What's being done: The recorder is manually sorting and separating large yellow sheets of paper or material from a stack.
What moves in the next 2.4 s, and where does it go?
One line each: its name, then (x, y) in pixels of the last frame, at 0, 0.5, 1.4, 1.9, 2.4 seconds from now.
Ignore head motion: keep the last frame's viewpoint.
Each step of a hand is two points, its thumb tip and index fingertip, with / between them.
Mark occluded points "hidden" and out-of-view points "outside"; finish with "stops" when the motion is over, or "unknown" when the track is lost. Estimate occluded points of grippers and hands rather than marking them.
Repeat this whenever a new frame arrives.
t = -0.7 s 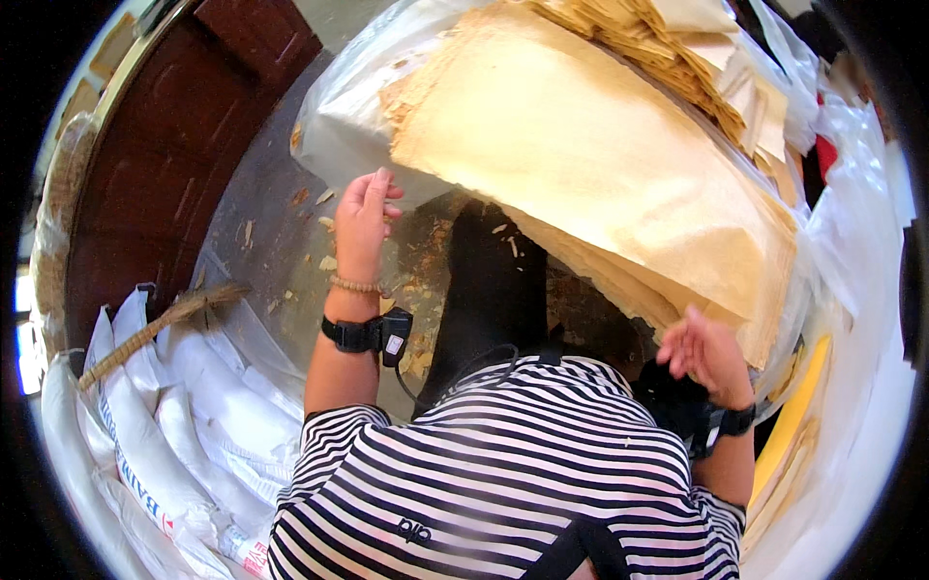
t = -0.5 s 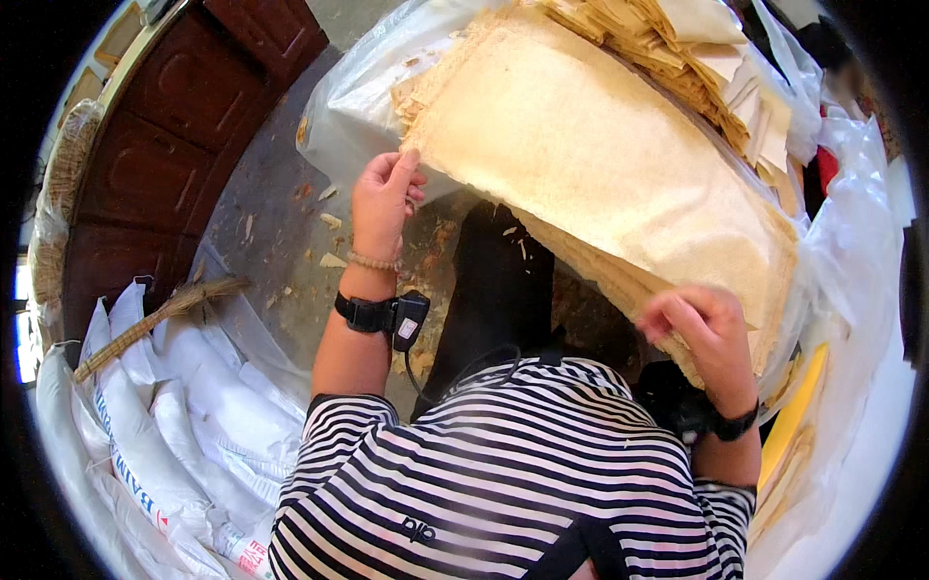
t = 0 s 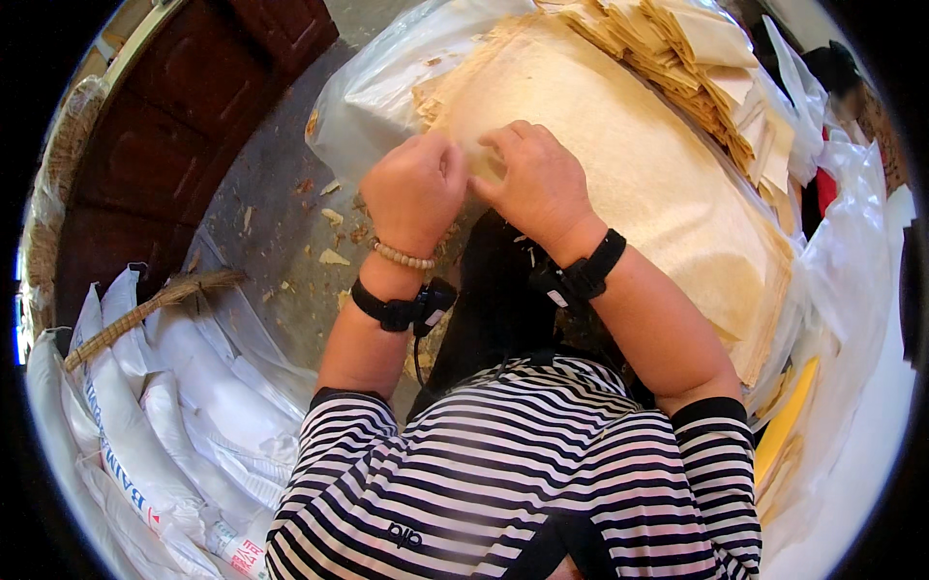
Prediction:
large pale yellow sheet: (617, 188) (611, 187) (614, 190) (616, 183) (643, 181)
left hand: (456, 138)/(442, 148) (419, 149)/(423, 152) (443, 141)/(448, 154) (484, 142)/(474, 139) (492, 122)/(496, 112)
right hand: (468, 171)/(490, 138) (465, 170)/(485, 150) (483, 133)/(487, 133) (483, 117)/(493, 130) (566, 99)/(551, 116)

